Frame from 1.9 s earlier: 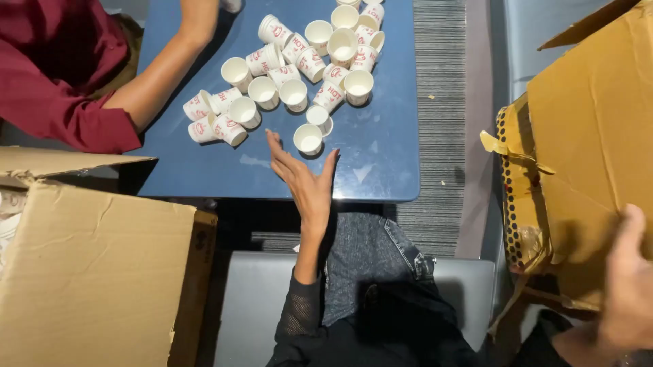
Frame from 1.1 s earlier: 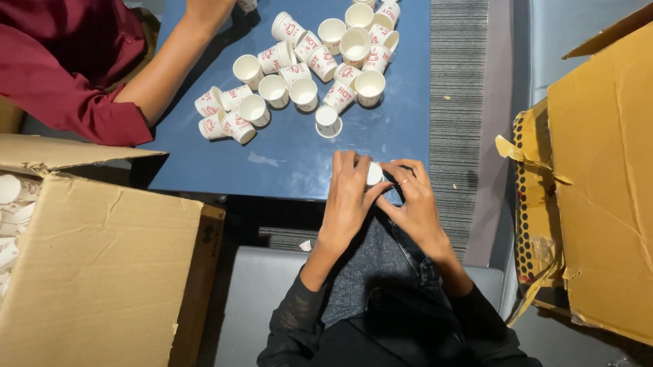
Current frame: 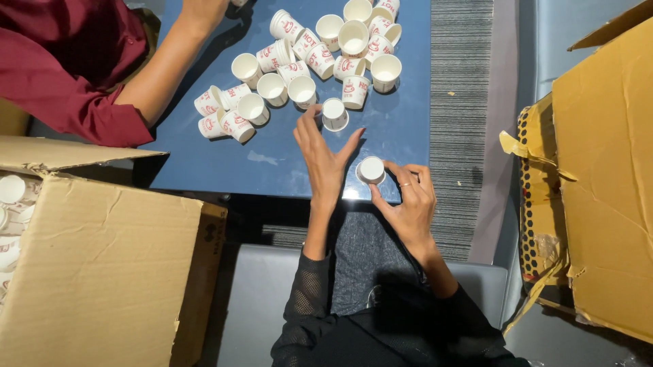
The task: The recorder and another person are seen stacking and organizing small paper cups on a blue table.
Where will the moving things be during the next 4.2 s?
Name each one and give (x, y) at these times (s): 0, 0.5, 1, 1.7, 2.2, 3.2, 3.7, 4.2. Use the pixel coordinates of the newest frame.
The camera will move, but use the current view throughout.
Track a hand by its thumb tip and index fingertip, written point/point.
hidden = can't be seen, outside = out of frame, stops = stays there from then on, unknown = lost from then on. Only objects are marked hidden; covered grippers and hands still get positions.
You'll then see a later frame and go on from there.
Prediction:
white paper cup: (335, 114) (340, 126) (373, 165) (372, 167) (372, 167) (372, 167) hidden hidden
white paper cup: (386, 72) (386, 72) (386, 72) (382, 73) (373, 90) (398, 147) (374, 164) (371, 162)
white paper cup: hidden hidden hidden hidden hidden (325, 121) (325, 131) (320, 145)
left hand: (355, 128)/(323, 111) (354, 130)/(333, 113) (387, 179)/(370, 152) (381, 177)/(358, 143) (377, 108)/(377, 99) (332, 142)/(309, 120) (342, 135)/(319, 122) (333, 150)/(316, 134)
right hand: (373, 186)/(385, 165) (374, 187)/(388, 165) (375, 190)/(389, 167) (372, 99)/(397, 63) (373, 108)/(389, 81) (389, 160)/(398, 133) (363, 179)/(370, 149) (361, 179)/(377, 143)

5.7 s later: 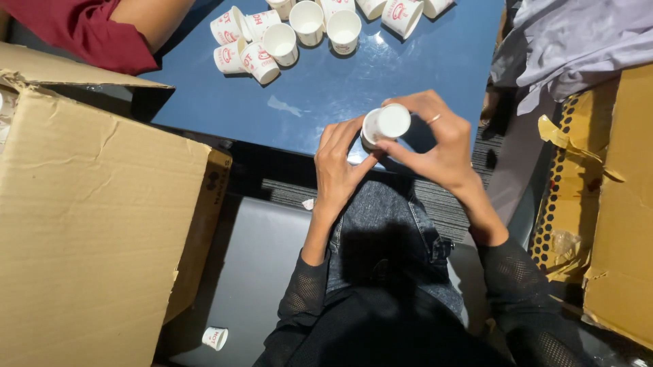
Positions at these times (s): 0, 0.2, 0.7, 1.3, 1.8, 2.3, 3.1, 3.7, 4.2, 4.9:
white paper cup: (389, 122) (381, 129) (384, 137) (384, 137) hidden hidden hidden hidden hidden hidden
white paper cup: (402, 16) (402, 16) (393, 24) (421, 113) (405, 144) (405, 144) hidden hidden hidden hidden
white paper cup: (437, 6) (437, 6) (437, 6) (437, 6) (437, 6) (428, 30) (411, 144) (407, 147) (407, 147) hidden
white paper cup: (431, 31) (431, 31) (431, 31) (431, 31) (431, 31) (431, 31) (431, 31) (410, 57) (437, 129) (413, 145)
left hand: (382, 152)/(368, 118) (380, 154)/(366, 114) (391, 157)/(373, 118) (400, 159)/(386, 124) (410, 167)/(393, 127) (411, 173)/(401, 131) (405, 168)/(396, 134) stops
right hand: (382, 131)/(395, 98) (375, 143)/(387, 111) (397, 40)/(406, 17) (403, 134)/(417, 96) (424, 125)/(425, 79) (420, 76)/(424, 35) (406, 159)/(422, 132) (390, 89)/(396, 60) (437, 140)/(444, 111) (397, 165)/(417, 120)

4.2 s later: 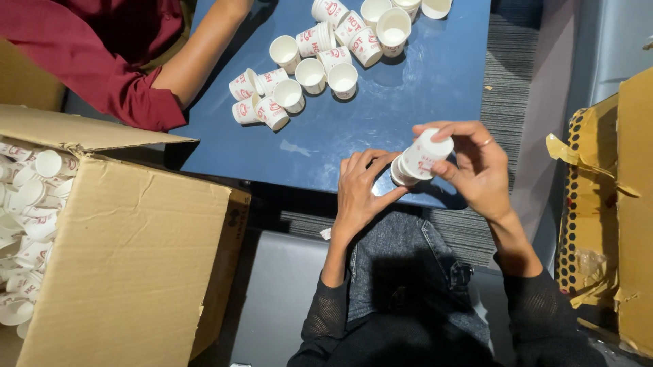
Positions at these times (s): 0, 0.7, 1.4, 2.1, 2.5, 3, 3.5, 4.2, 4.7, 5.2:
white paper cup: (425, 154) (411, 167) (415, 158) (415, 158) hidden hidden hidden hidden hidden hidden
white paper cup: (343, 81) (343, 81) (343, 81) (370, 151) (414, 157) stops
white paper cup: (365, 47) (365, 47) (365, 47) (365, 47) (365, 47) (365, 47) (365, 47) (365, 47) (395, 72) (390, 136)
left hand: (412, 190)/(400, 157) (409, 189)/(397, 154) (363, 124)/(363, 97) (374, 160)/(360, 145) (419, 177)/(415, 135) (433, 171)/(425, 128) (422, 159)/(420, 115) (390, 76)/(385, 45) (396, 90)/(386, 57) (404, 148)/(386, 123)
right hand: (432, 162)/(435, 133) (398, 186)/(413, 141) (403, 178)/(424, 142) (402, 177)/(423, 142) (408, 178)/(423, 142) (407, 175)/(426, 142) (411, 175)/(431, 142) (405, 176)/(425, 143) stops

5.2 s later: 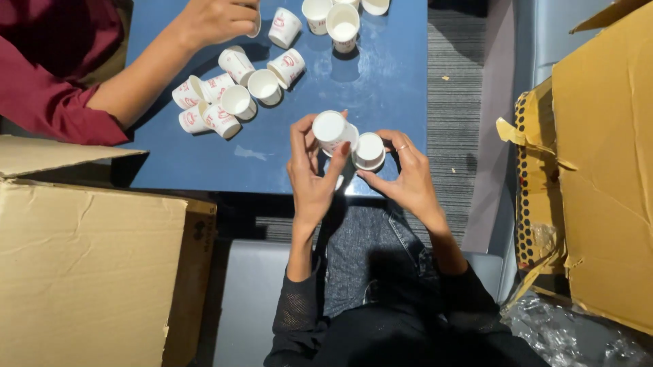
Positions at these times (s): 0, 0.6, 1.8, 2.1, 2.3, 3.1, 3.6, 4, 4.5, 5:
white paper cup: (334, 133) (359, 152) (366, 148) (366, 148) (366, 148) hidden hidden hidden hidden hidden
white paper cup: (221, 121) (221, 121) (319, 157) (335, 150) (335, 152) (361, 142) (364, 147) (364, 147) (364, 147) hidden
white paper cup: (194, 118) (194, 118) (194, 118) (194, 118) (194, 118) (194, 118) (194, 118) (205, 148) (316, 166) (357, 141)
left hand: (349, 143)/(329, 120) (376, 159)/(350, 138) (312, 164)/(309, 141) (338, 168)/(318, 135) (352, 170)/(339, 133) (361, 149)/(343, 121) (332, 155)/(314, 125) (223, 137)/(199, 123) (311, 156)/(312, 142) (368, 153)/(370, 136)

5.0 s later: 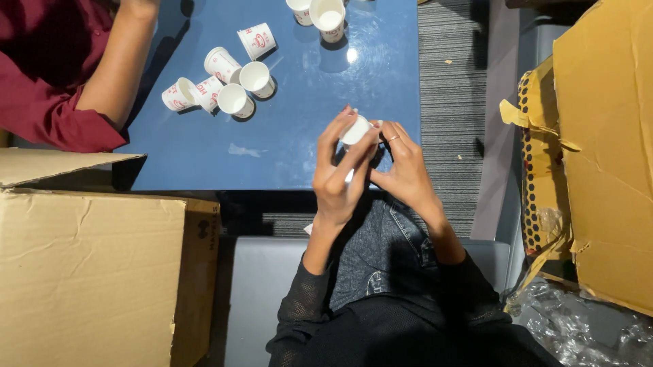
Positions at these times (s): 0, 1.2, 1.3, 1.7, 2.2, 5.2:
white paper cup: (356, 133) (396, 133) stops
left hand: (368, 146)/(370, 128) (382, 148)/(388, 133) (378, 148)/(385, 134) (396, 143)/(369, 116) (408, 161)/(386, 128) (398, 155)/(374, 117)
right hand: (361, 161)/(372, 124) outside outside outside outside outside

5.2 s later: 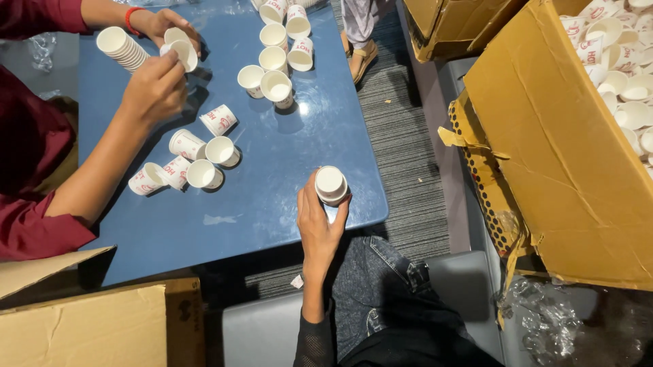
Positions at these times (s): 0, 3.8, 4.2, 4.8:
nested white paper cups: hidden hidden (526, 225) (330, 188)
left hand: (347, 196)/(316, 169) (347, 203)/(317, 182) (346, 203)/(317, 181) (342, 208)/(317, 183)

